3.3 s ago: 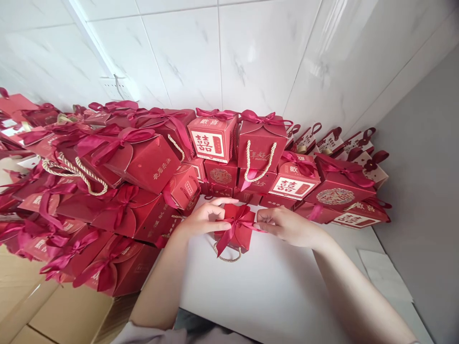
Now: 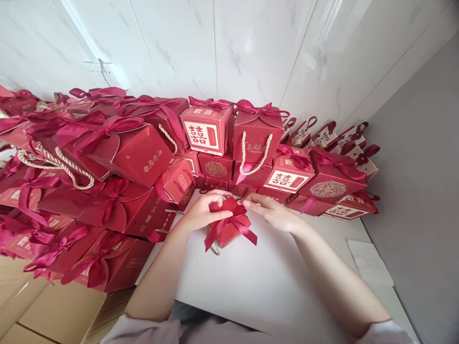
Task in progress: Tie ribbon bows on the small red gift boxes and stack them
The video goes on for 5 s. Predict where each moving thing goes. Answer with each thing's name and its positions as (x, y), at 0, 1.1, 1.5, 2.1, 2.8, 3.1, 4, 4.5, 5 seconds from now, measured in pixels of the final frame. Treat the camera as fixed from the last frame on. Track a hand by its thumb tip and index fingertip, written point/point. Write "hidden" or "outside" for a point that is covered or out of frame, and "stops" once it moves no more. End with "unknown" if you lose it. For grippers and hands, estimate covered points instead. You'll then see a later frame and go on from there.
left hand: (231, 212)/(217, 212) (210, 229)/(211, 241) (211, 231)/(214, 240) (205, 237)/(203, 237) (230, 218)/(232, 220) (230, 219)/(231, 219) (220, 208)/(213, 220) (219, 216)/(204, 230) (218, 208)/(207, 228)
right hand: (245, 202)/(244, 210) (239, 210)/(248, 220) (241, 211)/(246, 220) (245, 209)/(240, 212) (244, 213)/(248, 217) (242, 212)/(249, 216) (247, 208)/(253, 217) (245, 213)/(250, 218) (247, 205)/(256, 221)

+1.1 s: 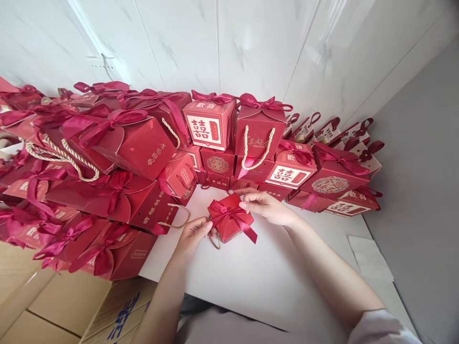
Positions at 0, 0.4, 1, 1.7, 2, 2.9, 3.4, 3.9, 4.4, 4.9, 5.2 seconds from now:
left hand: (212, 223)/(213, 234) (212, 224)/(215, 233) (206, 229)/(204, 230) (231, 212)/(232, 214) (231, 213)/(232, 213) (221, 202)/(214, 214) (220, 209)/(205, 223) (219, 202)/(209, 221) (216, 200)/(211, 216) stops
right hand: (240, 204)/(248, 214) (242, 205)/(246, 215) (246, 202)/(241, 206) (245, 206)/(248, 211) (243, 206)/(250, 211) (248, 202)/(254, 212) (246, 207)/(250, 212) (248, 199)/(257, 215) stops

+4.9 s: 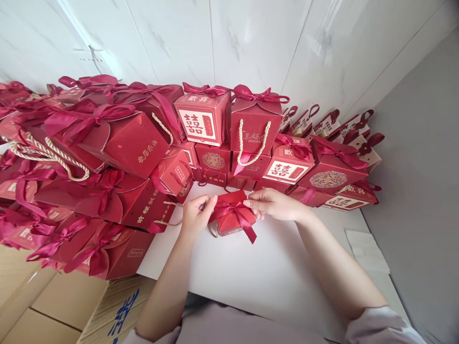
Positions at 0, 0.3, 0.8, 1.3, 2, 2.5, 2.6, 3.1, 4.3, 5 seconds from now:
left hand: (217, 198)/(208, 214) (214, 198)/(206, 214) (212, 201)/(203, 217) (214, 200)/(206, 215) (222, 210)/(214, 221) (221, 210)/(214, 221) (221, 211)/(214, 222) (222, 212)/(216, 223) (221, 210)/(218, 220) (219, 210)/(214, 221)
right hand: (244, 203)/(257, 214) (246, 201)/(255, 212) (245, 201)/(255, 213) (249, 203)/(258, 214) (247, 207)/(249, 209) (246, 200)/(253, 208) (246, 200)/(253, 208) (246, 197)/(253, 205) (248, 198)/(257, 207) (250, 201)/(256, 208)

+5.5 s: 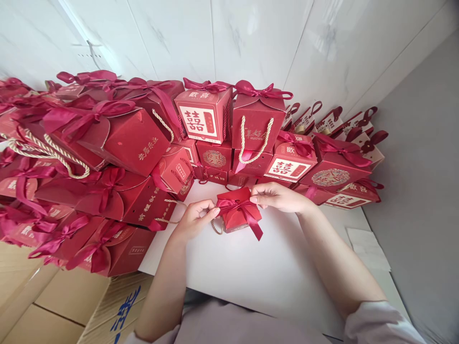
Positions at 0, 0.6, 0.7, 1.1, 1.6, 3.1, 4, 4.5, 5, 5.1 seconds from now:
small red gift box with ribbon bow and rope handle: (237, 210) (239, 210) (238, 210) (238, 202) (232, 201) (231, 200) (234, 203) (234, 206) stops
left hand: (220, 209)/(215, 218) (221, 196)/(213, 210) (224, 195)/(213, 208) (222, 186)/(214, 198) (214, 183)/(208, 197) (215, 183)/(207, 195) (221, 185)/(211, 198) (224, 211)/(216, 221) (224, 193)/(224, 185) (228, 198)/(231, 191)
right hand: (252, 200)/(258, 206) (254, 195)/(261, 207) (254, 197)/(260, 206) (257, 182)/(258, 187) (241, 201)/(253, 205) (253, 212)/(263, 222) (269, 215)/(265, 218) (251, 208)/(257, 212) (252, 208)/(257, 216) (249, 211)/(258, 220)

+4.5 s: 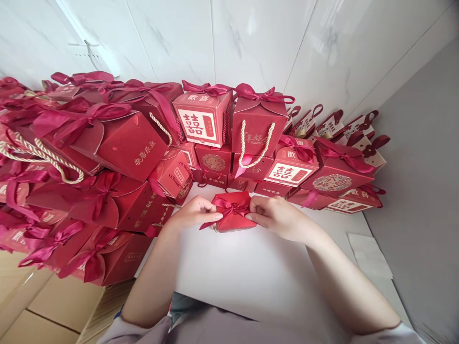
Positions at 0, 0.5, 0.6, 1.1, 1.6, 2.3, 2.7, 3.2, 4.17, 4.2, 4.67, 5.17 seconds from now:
small red gift box with ribbon bow and rope handle: (234, 211) (232, 212) (232, 213) (233, 213) (236, 212) (238, 210) (236, 212) (237, 211) (243, 217) stops
left hand: (223, 217)/(215, 227) (223, 198)/(224, 190) (228, 203)/(231, 196) (231, 207)/(232, 206) (233, 207)/(233, 206) (226, 200)/(221, 205) (220, 194)/(217, 202) (220, 195)/(219, 202) (231, 199)/(231, 196) (238, 203)/(239, 198) (316, 246)/(296, 246) (322, 264)/(300, 261)
right hand: (251, 214)/(257, 218) (252, 214)/(257, 222) (249, 217)/(259, 227) (248, 216)/(263, 230) (251, 216)/(268, 228) (264, 200)/(271, 212) (258, 211)/(268, 221) (260, 216)/(269, 227) (278, 239)/(273, 240) (279, 244)/(277, 244) (313, 263)/(301, 229) (302, 282)/(311, 246)

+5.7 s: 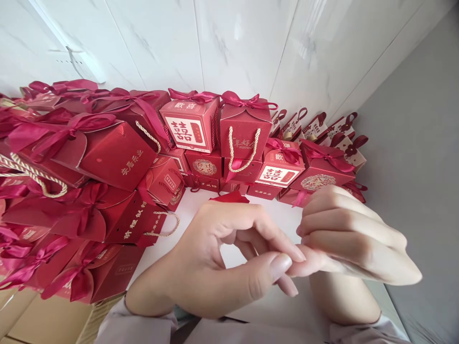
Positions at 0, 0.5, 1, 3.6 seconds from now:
left hand: (291, 262)/(306, 273) (292, 276)/(299, 277) (282, 260)/(290, 273) (306, 278)/(317, 267)

